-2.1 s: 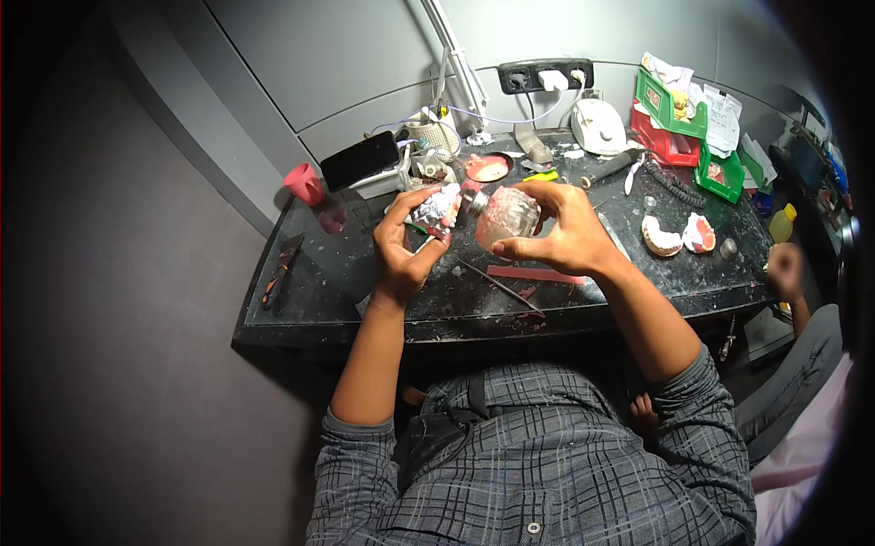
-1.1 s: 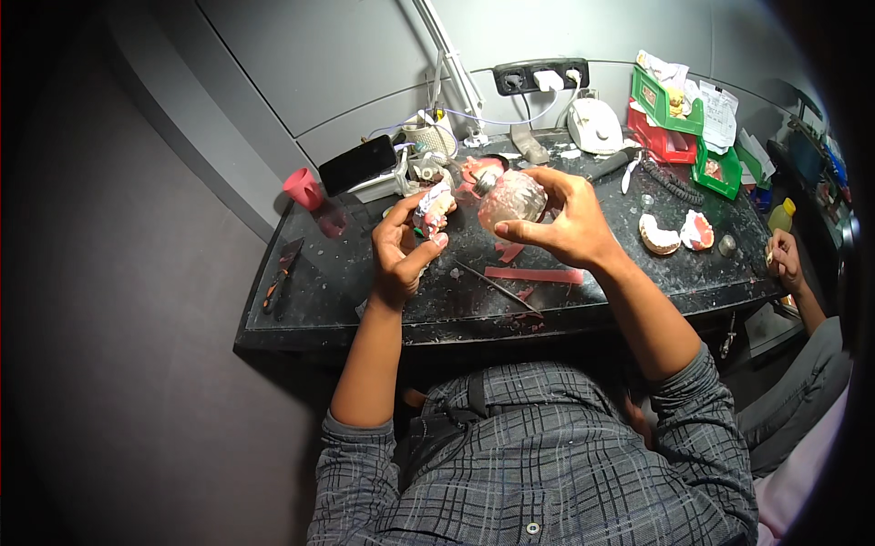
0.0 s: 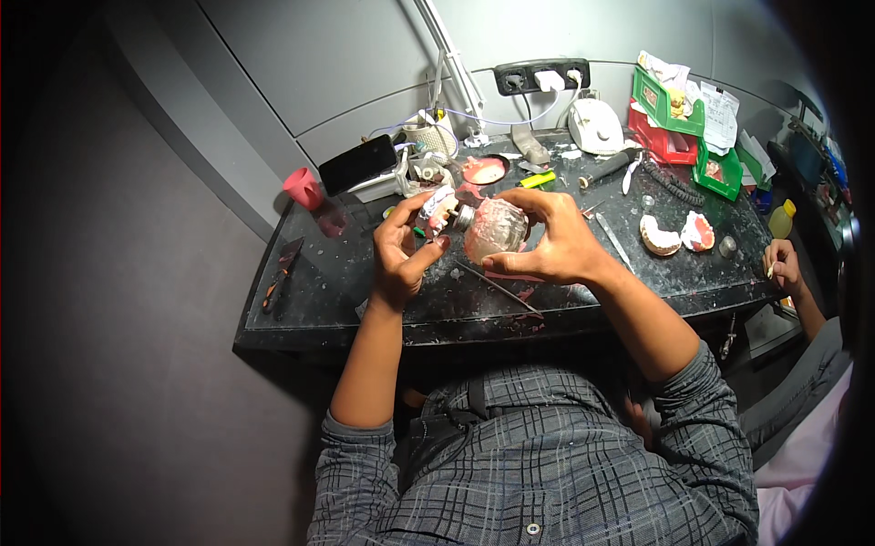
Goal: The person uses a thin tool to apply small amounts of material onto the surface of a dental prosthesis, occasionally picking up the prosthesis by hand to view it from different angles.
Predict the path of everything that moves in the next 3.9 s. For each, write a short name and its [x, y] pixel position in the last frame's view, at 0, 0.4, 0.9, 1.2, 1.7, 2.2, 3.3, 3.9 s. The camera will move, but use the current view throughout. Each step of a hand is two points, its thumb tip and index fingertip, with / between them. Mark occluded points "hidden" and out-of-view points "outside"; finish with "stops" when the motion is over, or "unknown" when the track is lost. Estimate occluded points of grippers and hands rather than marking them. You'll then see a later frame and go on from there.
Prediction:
round glass spirit lamp: [496, 231] [502, 217] [516, 208] [519, 223] [518, 225] [516, 232] [504, 221] [508, 216]
right hand: [490, 262]/[497, 208] [496, 248]/[504, 197] [508, 233]/[523, 192] [513, 242]/[534, 198] [513, 247]/[531, 202] [512, 252]/[530, 210] [500, 248]/[504, 201] [503, 242]/[512, 200]

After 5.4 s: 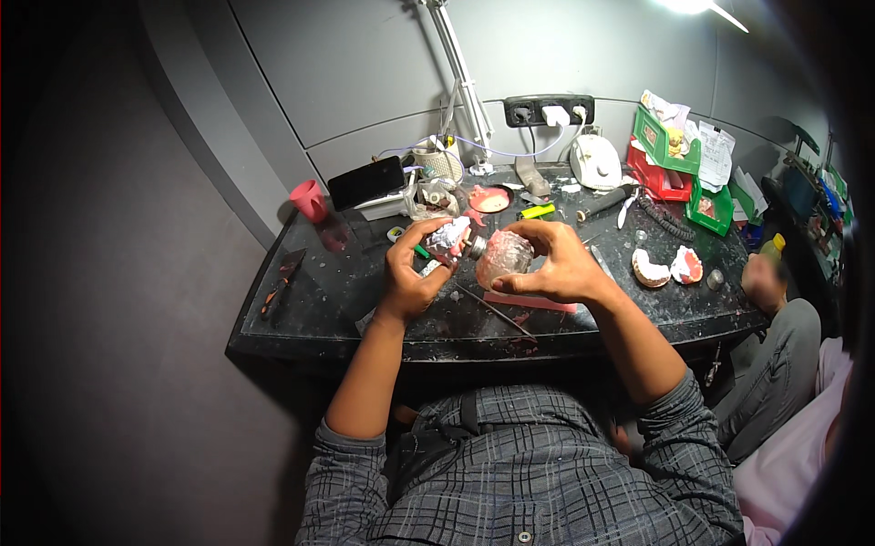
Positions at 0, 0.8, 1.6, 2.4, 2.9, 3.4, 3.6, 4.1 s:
pink wax denture on white plaster cast: [448, 240] [440, 234] [420, 287] [449, 293] [433, 298] [414, 304] stops
round glass spirit lamp: [503, 259] [517, 263] [517, 265] [517, 265] [523, 269] [511, 290] [497, 321] [492, 323]
left hand: [449, 263]/[449, 224] [449, 263]/[440, 218] [438, 316]/[412, 266] [475, 315]/[436, 291] [460, 311]/[424, 292] [437, 314]/[393, 301] stops
right hand: [501, 287]/[505, 240] [518, 286]/[522, 237] [764, 304]/[673, 172] [481, 349]/[482, 302] [515, 294]/[549, 253] [503, 320]/[527, 263] [499, 354]/[504, 283] [494, 357]/[500, 285]

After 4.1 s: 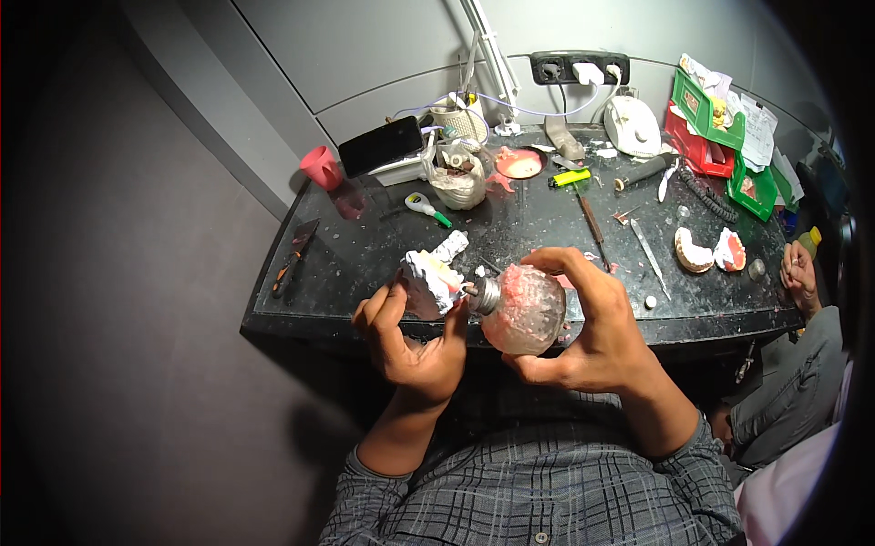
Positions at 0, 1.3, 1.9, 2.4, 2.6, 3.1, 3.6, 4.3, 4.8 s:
pink wax denture on white plaster cast: [432, 284] [438, 288] [448, 337] [451, 380] [452, 381] [455, 313] [469, 188] [479, 209] [479, 211]
round glass spirit lamp: [521, 308] [534, 302] [555, 247] [560, 252] [560, 252] [551, 248] stops
wax knife with wooden handle: [591, 220] [591, 220] [591, 220] [591, 220] [591, 220] [591, 220] [585, 209] [623, 162] [608, 165]
left hand: [454, 294]/[404, 282] [468, 304]/[413, 280] [496, 381]/[423, 312] [509, 421]/[423, 346] [513, 423]/[429, 347] [488, 347]/[442, 286] [484, 218]/[469, 180] [487, 234]/[485, 191] [488, 238]/[485, 196]
right hand: [522, 348]/[531, 266] [532, 343]/[546, 261] [541, 273]/[575, 224] [547, 280]/[583, 230] [545, 283]/[582, 234] [554, 268]/[589, 229] [582, 221]/[592, 206] [624, 145]/[622, 145] [608, 149]/[613, 154]

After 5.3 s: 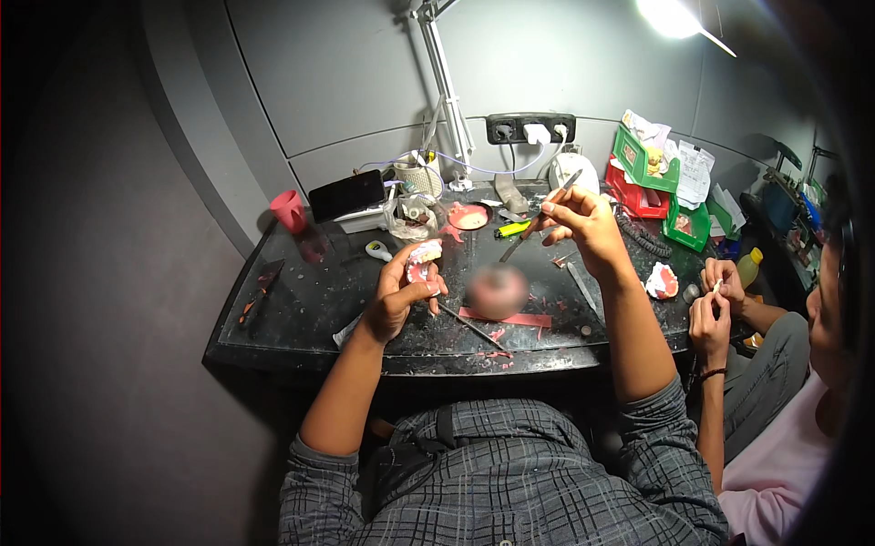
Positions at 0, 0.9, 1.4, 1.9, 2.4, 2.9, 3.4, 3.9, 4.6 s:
pink wax denture on white plaster cast: [424, 263] [429, 256] [418, 271] [417, 272] [416, 271] [433, 269] [451, 324] [463, 360] [463, 368]
wax knife with wooden handle: [541, 216] [544, 213] [540, 219] [541, 219] [543, 217] [536, 219] [551, 250] [532, 322] [528, 330]
left hand: [438, 292]/[441, 246] [449, 267]/[440, 245] [402, 255]/[432, 262] [406, 256]/[429, 265] [405, 254]/[430, 264] [412, 255]/[447, 252] [437, 327]/[455, 307] [441, 365]/[470, 337] [431, 360]/[476, 345]
right hand: [545, 205]/[546, 206] [549, 204]/[554, 207] [548, 204]/[553, 207] [548, 205]/[555, 208] [549, 204]/[551, 204] [547, 206]/[547, 201] [577, 245]/[577, 227] [564, 330]/[571, 300] [560, 337]/[567, 309]

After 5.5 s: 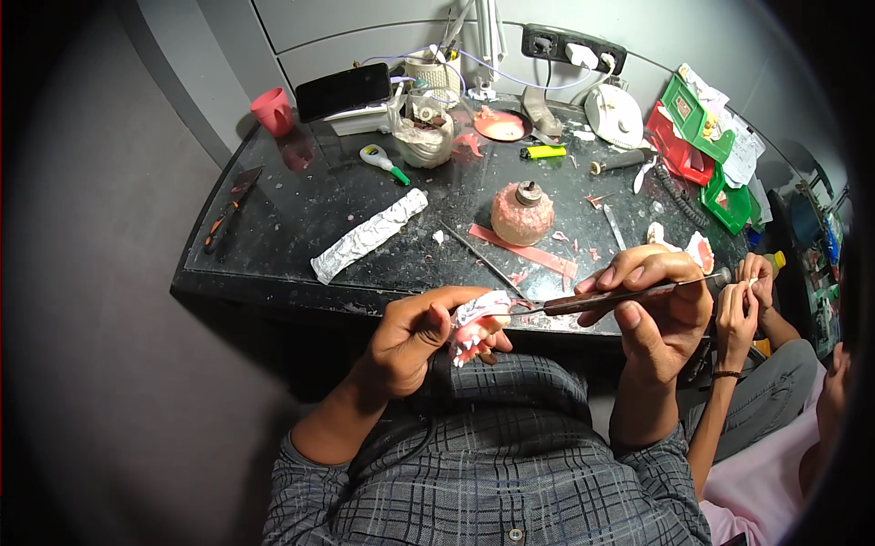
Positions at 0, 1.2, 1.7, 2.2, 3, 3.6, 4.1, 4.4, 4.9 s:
pink wax denture on white plaster cast: [479, 325] [482, 352] [406, 266] [394, 261] [401, 275] [403, 271] [414, 282] [407, 287] [399, 256]
round glass spirit lamp: [522, 213] [522, 213] [522, 213] [533, 210] [487, 304] [528, 273] [503, 312] [507, 306] [531, 227]
wax knife with wooden handle: [597, 300] [631, 217] [599, 213] stops
left hand: [438, 309]/[493, 298] [460, 410]/[478, 303] [381, 259]/[408, 236] [409, 279]/[356, 234] [414, 297]/[378, 268] [423, 298]/[370, 251] [428, 305]/[384, 273] [424, 306]/[374, 269] [418, 280]/[372, 247]
right hand: [620, 306]/[633, 276] [641, 198]/[636, 194] [535, 247]/[575, 195] [517, 240]/[553, 184] [485, 349]/[494, 249] [517, 310]/[539, 224] [499, 353]/[505, 258] [504, 344]/[513, 253] [521, 260]/[552, 199]

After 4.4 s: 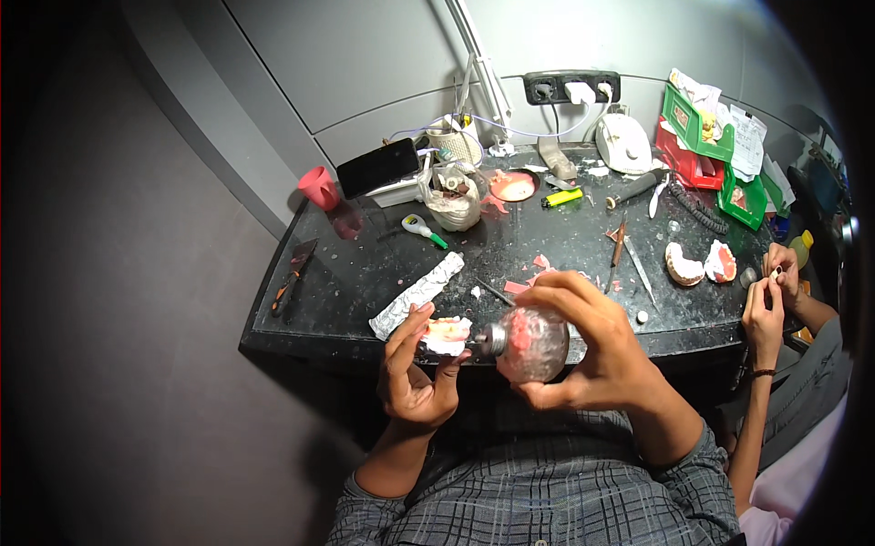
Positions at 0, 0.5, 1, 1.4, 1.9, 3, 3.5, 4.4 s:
pink wax denture on white plaster cast: [446, 336] [438, 311] [451, 302] [462, 294] [474, 286] stops
round glass spirit lamp: [529, 344] [556, 271] stops
left hand: [465, 351]/[419, 324] [460, 330]/[419, 305] [486, 337]/[469, 313] [514, 334]/[485, 287] [488, 402]/[482, 374] [509, 344]/[507, 334] [494, 318]/[494, 318] [477, 338]/[474, 353]
right hand: [531, 377]/[529, 299] [551, 302]/[573, 241] [596, 335]/[611, 261] [632, 316]/[640, 263] [652, 296]/[654, 277] [643, 346]/[677, 292] [646, 345]/[674, 299] [637, 334]/[659, 299]

